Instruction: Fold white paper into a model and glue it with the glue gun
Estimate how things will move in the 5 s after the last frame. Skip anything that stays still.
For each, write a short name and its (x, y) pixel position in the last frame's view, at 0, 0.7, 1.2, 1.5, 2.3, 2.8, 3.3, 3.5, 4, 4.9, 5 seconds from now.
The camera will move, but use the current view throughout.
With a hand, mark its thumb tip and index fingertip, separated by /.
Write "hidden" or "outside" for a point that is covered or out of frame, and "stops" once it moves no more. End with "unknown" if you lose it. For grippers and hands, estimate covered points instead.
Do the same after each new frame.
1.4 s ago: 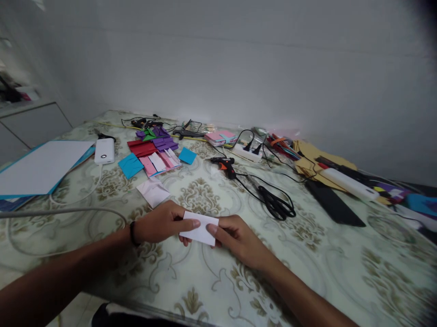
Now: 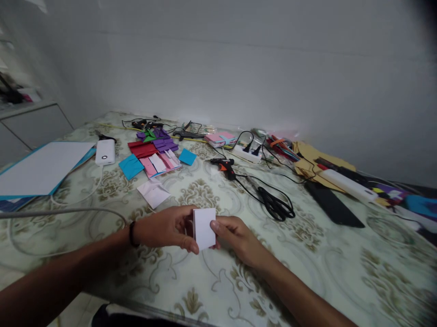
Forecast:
small white paper sheet: (204, 228) (196, 230) (195, 225) (199, 217) (192, 217) (197, 213) (209, 210) (205, 208) (202, 214) (203, 220) (203, 216)
left hand: (202, 252)/(203, 230) (202, 228)/(198, 225) (198, 210)/(186, 224) (198, 210)/(197, 215) (190, 192)/(187, 207) (196, 202)/(189, 210) (198, 208)/(198, 198) (196, 213)/(197, 201) (192, 213)/(199, 200) (195, 218)/(203, 215) (197, 216)/(202, 210)
right hand: (211, 222)/(215, 246) (212, 221)/(215, 246) (207, 217)/(210, 222) (212, 212)/(215, 217) (210, 220)/(202, 215) (208, 221)/(207, 206) (223, 211)/(217, 207) (225, 214)/(214, 206) (210, 215)/(213, 212) (209, 218)/(208, 213) (210, 216)/(207, 214)

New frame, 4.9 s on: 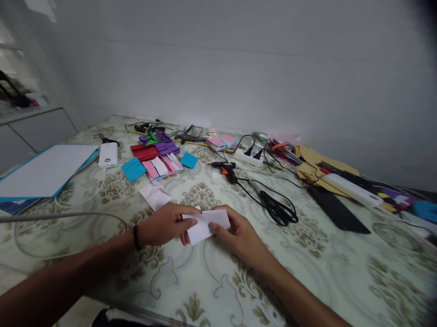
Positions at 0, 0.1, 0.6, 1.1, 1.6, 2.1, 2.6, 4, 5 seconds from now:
small white paper sheet: (205, 224) (205, 220) (204, 212) (203, 211) (204, 210) (205, 216) (204, 218) (197, 220) (198, 223)
left hand: (197, 222)/(205, 218) (198, 219)/(204, 214) (198, 211)/(201, 204) (196, 207)/(199, 201) (199, 205)/(198, 200) (201, 211)/(204, 208) (196, 211)/(204, 204) (191, 204)/(193, 193) (197, 214)/(192, 207)
right hand: (211, 222)/(209, 217) (212, 220)/(209, 218) (218, 209)/(210, 206) (218, 212)/(209, 212) (221, 209)/(213, 200) (218, 212)/(209, 207) (224, 211)/(219, 207) (209, 223)/(209, 210) (212, 230)/(201, 229)

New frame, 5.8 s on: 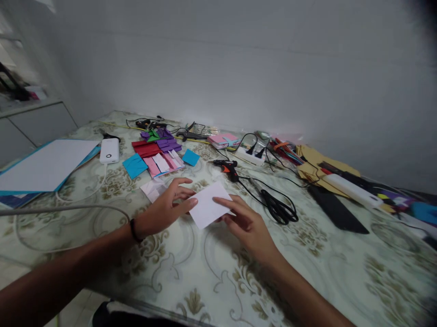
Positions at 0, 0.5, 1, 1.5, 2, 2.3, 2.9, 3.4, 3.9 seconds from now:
small white paper sheet: (209, 203) (205, 206) (204, 209) (203, 207) (205, 207) (208, 207) (208, 209) (210, 216) (203, 228)
left hand: (198, 202)/(194, 187) (199, 210)/(195, 190) (193, 202)/(196, 192) (193, 197)/(191, 193) (190, 201)/(194, 202) (192, 201)/(194, 195) (189, 201)/(190, 201) (194, 214)/(198, 205) (205, 243)/(213, 224)
right hand: (223, 215)/(213, 201) (221, 209)/(218, 190) (215, 214)/(209, 208) (223, 211)/(217, 203) (224, 211)/(223, 208) (224, 208)/(227, 198) (224, 210)/(222, 198) (219, 212)/(219, 203) (215, 231)/(215, 223)

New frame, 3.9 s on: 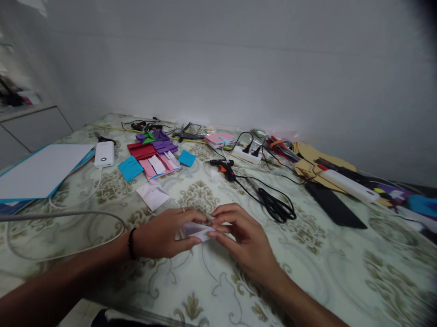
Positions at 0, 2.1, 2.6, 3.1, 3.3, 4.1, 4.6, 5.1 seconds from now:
small white paper sheet: (199, 231) hidden outside (66, 251) (176, 229) (199, 212) (203, 212) (203, 214)
left hand: (201, 245)/(209, 225) (208, 298)/(208, 276) (190, 268)/(185, 259) (177, 209)/(186, 220) (172, 177)/(189, 216) (194, 208)/(192, 195) (188, 211)/(188, 200) (188, 211)/(188, 202)
right hand: (211, 233)/(210, 225) outside outside (81, 249)/(86, 271) (195, 219)/(191, 228) (216, 213)/(216, 202) (217, 211)/(217, 212) (217, 213)/(221, 224)

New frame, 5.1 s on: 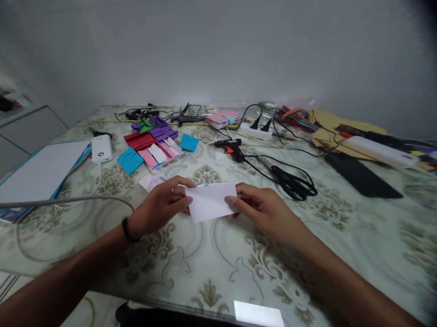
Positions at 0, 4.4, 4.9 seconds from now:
small white paper sheet: (211, 201) (212, 208) (212, 211)
left hand: (193, 200)/(193, 190) (200, 211)/(202, 197) (200, 211)/(204, 198)

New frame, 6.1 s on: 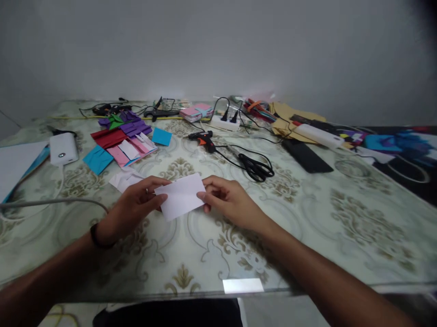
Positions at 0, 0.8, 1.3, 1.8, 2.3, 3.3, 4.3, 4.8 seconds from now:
small white paper sheet: (182, 196) (184, 199) (181, 201) (177, 211) (184, 210) (174, 222) (171, 214) (172, 212)
left hand: (169, 195)/(170, 186) (163, 196)/(173, 186) (163, 199)/(172, 183) (167, 210)/(182, 202) (170, 218)/(189, 218) (176, 224)/(184, 212) (173, 217)/(174, 224) (169, 214)/(173, 219)
right hand: (197, 194)/(194, 192) (205, 193)/(194, 189) (200, 194)/(202, 210) (199, 197)/(188, 196) (203, 194)/(195, 194) (191, 222)/(177, 223) (186, 215)/(183, 219) (187, 214)/(188, 213)

